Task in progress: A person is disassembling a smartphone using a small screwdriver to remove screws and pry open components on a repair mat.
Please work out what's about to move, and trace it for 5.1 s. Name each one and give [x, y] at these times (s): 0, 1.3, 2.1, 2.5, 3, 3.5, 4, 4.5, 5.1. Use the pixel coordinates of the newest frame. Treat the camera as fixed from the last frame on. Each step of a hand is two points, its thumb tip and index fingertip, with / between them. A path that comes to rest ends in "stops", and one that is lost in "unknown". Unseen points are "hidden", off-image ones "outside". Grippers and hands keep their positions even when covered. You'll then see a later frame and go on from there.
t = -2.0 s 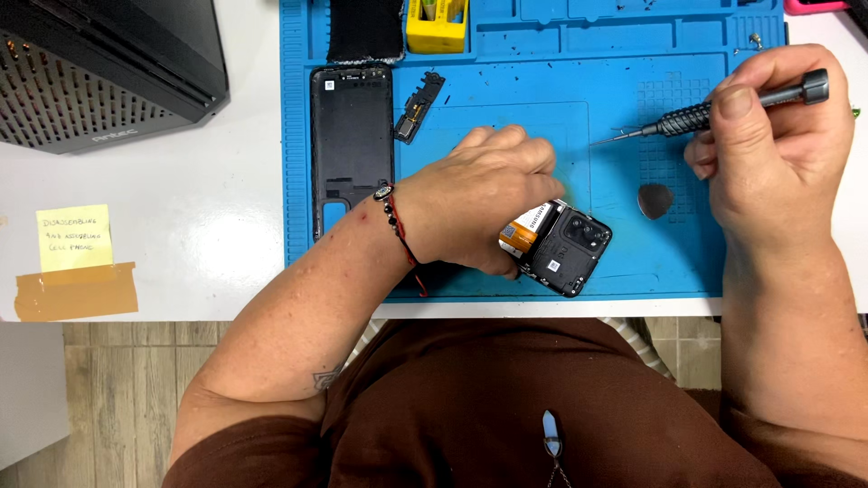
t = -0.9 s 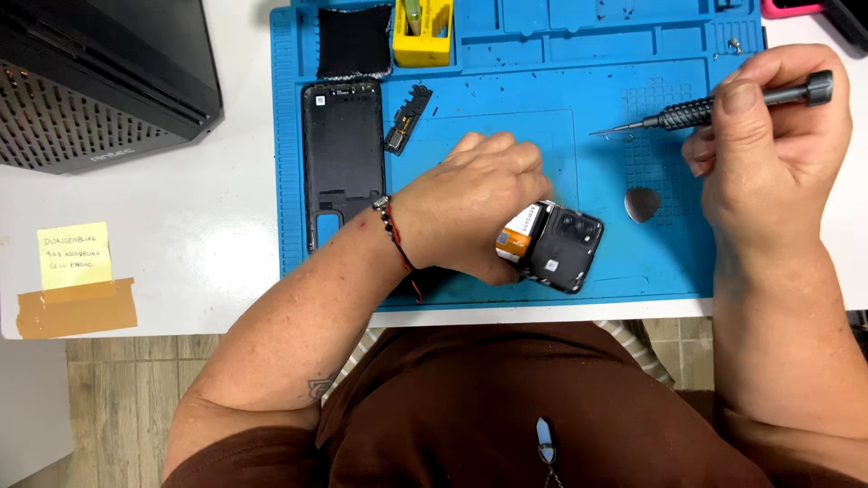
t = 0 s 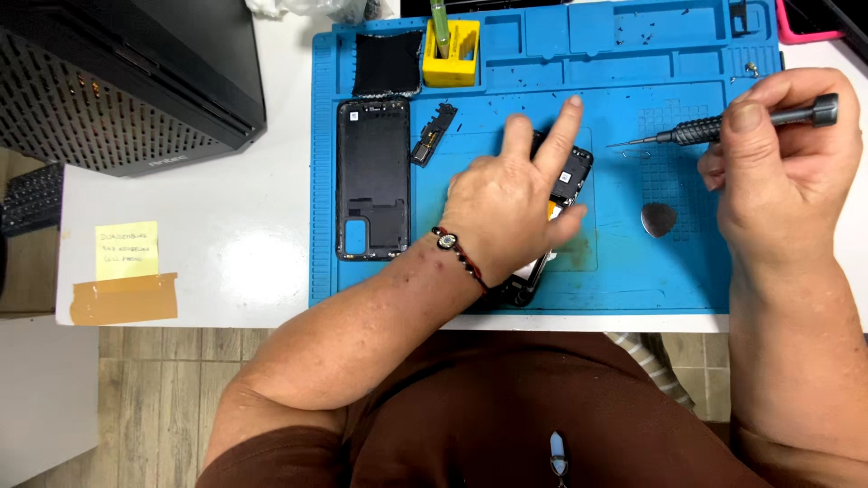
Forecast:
dark metal precision screwdriver: [722, 126] [734, 125] [772, 149] [716, 149] [640, 223] [637, 229] [637, 339] [639, 285] [614, 282]
small black speaker cover: [434, 134] [447, 122] [494, 120] [532, 168] [550, 249] [540, 249] [553, 251] [540, 271] [541, 274]
left hand: [585, 210]/[574, 102] [450, 150]/[428, 126] [481, 126]/[496, 129] [514, 166]/[532, 166] [548, 245]/[554, 249] [539, 228]/[552, 237] [527, 220]/[543, 225] [505, 271]/[534, 259] [507, 284]/[534, 266]
right hand: [741, 97]/[758, 102] [755, 95]/[772, 100] [821, 97]/[775, 121] [654, 140]/[659, 126] [588, 259]/[586, 237] [587, 262]/[583, 243] [602, 289]/[600, 296] [584, 280]/[582, 269] [589, 287]/[569, 266]

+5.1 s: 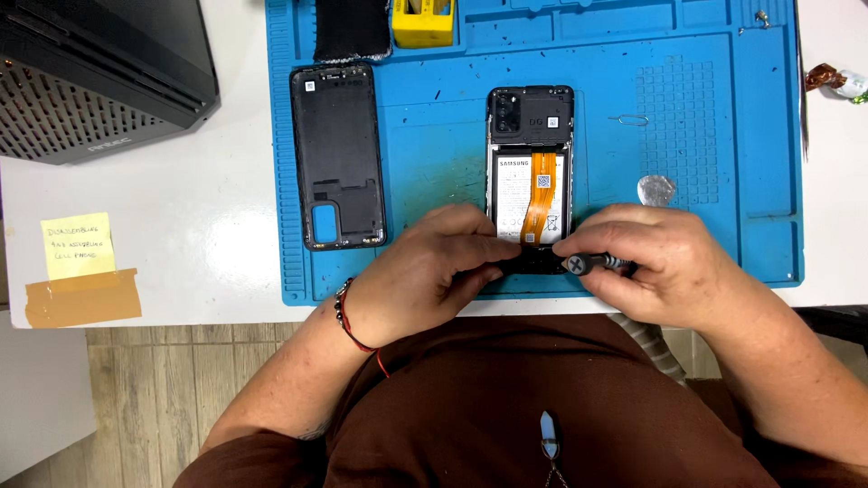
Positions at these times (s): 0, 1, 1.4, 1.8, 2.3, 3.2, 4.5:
dark metal precision screwdriver: [610, 263] [609, 257] [605, 258] [606, 260] [607, 271] [607, 277] [700, 124]
left hand: [495, 270]/[524, 250] [502, 274]/[505, 258] [500, 272]/[515, 248] [502, 268]/[519, 249] [495, 281]/[513, 252] [500, 280]/[505, 257] [547, 270]/[547, 283]
right hand: [584, 269]/[562, 247] [568, 273]/[568, 247] [567, 269]/[565, 244] [569, 268]/[565, 251] [576, 278]/[561, 257] [586, 282]/[565, 260] [660, 148]/[652, 146]

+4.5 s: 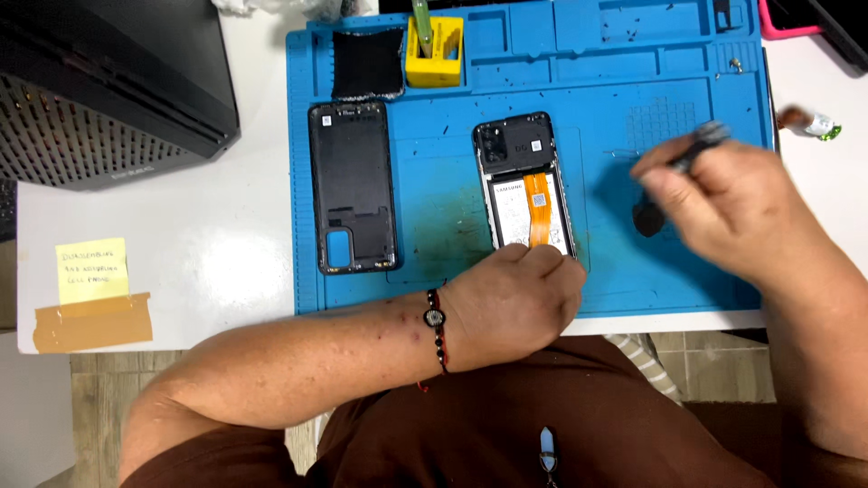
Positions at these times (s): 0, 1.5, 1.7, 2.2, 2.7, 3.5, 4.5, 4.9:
dark metal precision screwdriver: [685, 160] [641, 98] [687, 229] [668, 286] [660, 293] [662, 296] [662, 296] [670, 289]
left hand: [550, 292]/[550, 304] [554, 277]/[551, 286] [558, 279]/[553, 286] [556, 278]/[547, 285] [557, 276]/[551, 283] [558, 275]/[554, 282] [561, 276]/[579, 259] [566, 276]/[565, 271]
right hand: [651, 180]/[643, 178] [620, 103]/[612, 84] [678, 240]/[665, 216] [649, 292]/[660, 268] [639, 300]/[651, 276] [638, 300]/[649, 280] [636, 299]/[643, 279] [653, 295]/[661, 272]

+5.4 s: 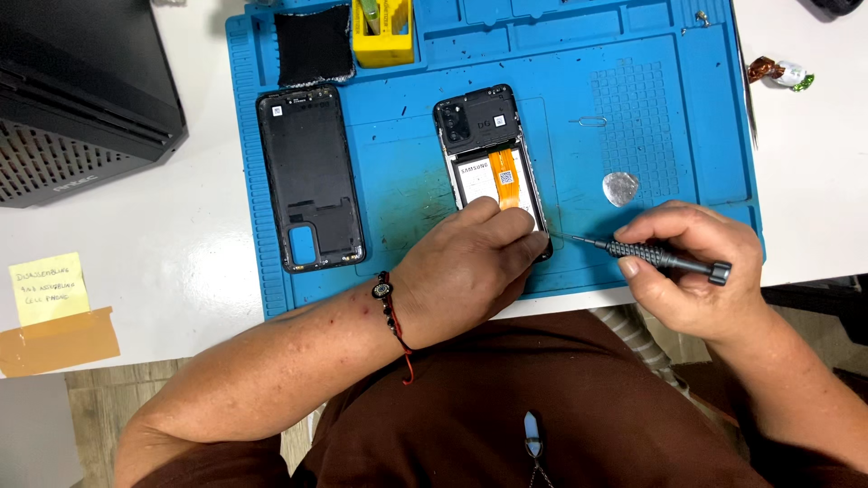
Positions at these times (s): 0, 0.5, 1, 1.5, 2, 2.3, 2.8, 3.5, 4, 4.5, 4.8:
dark metal precision screwdriver: [637, 252] [635, 245] [632, 246] [601, 237] [601, 230] [617, 242] [595, 233] [586, 224] [580, 226] [598, 230] [668, 212]
left hand: [534, 256]/[540, 243] [527, 258]/[535, 248] [524, 256]/[530, 253] [543, 271]/[541, 243] [562, 243]/[574, 231] [581, 251]/[580, 260] [584, 249]/[590, 232] [568, 245]/[590, 225] [572, 243]/[581, 236] [549, 225]/[561, 219] [531, 244]/[538, 245]
right hand: [624, 256]/[630, 237] [614, 250]/[618, 231] [610, 249]/[614, 230] [560, 240]/[592, 234] [541, 239]/[627, 240] [601, 256]/[577, 232] [561, 265]/[602, 227] [586, 247]/[578, 193] [555, 254]/[602, 224] [557, 238]/[607, 224] [624, 199]/[627, 207]

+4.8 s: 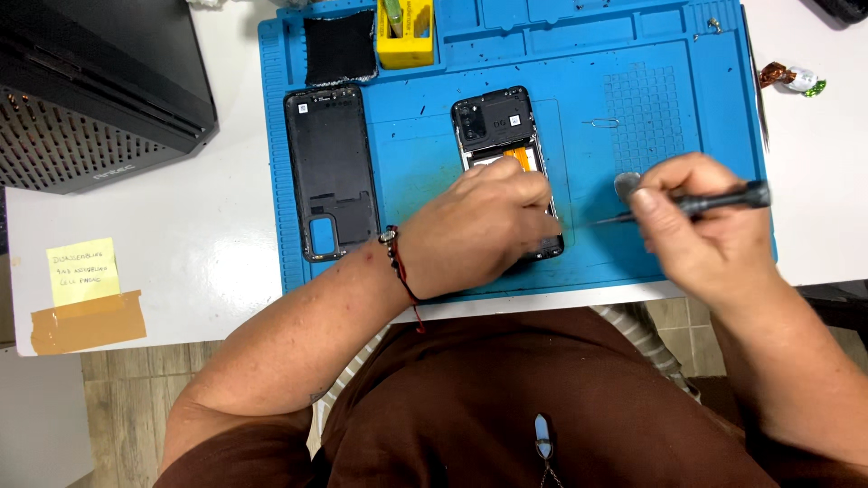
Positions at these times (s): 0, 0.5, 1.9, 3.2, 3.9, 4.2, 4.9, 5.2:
dark metal precision screwdriver: [681, 207] [643, 84] [572, 56] [642, 280] [639, 286] [639, 286] [639, 283] [635, 274]
left hand: [546, 238]/[553, 239] [541, 238]/[528, 251] [524, 249]/[526, 251] [534, 262]/[515, 266] [535, 261]/[518, 265] [531, 262]/[523, 265] [531, 262]/[535, 257] [528, 265]/[535, 260]
right hand: [638, 195]/[641, 203] [608, 83]/[617, 72] [537, 75]/[544, 47] [626, 291]/[643, 268] [619, 291]/[636, 273] [619, 291]/[634, 273] [620, 294]/[635, 271] [610, 292]/[612, 264]

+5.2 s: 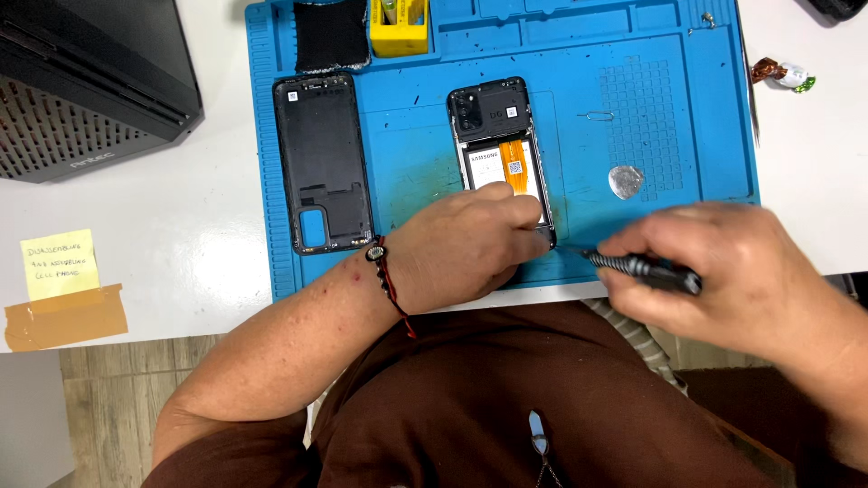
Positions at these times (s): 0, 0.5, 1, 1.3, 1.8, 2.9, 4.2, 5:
dark metal precision screwdriver: [631, 266] [607, 251] [598, 241] [590, 236] [600, 236] [601, 252] [598, 222] [612, 40]
left hand: [524, 257]/[531, 252] [581, 274]/[542, 249] [579, 252]/[575, 254] [586, 264]/[568, 237] [578, 261]/[592, 229] [578, 258]/[578, 266] [574, 256]/[572, 240] [541, 250]/[528, 253]
right hand: [606, 284]/[608, 256] [557, 233]/[620, 255] [609, 253]/[575, 236] [562, 254]/[631, 234] [589, 271]/[590, 230] [597, 266]/[560, 252] [580, 242]/[580, 212] [589, 38]/[589, 23]

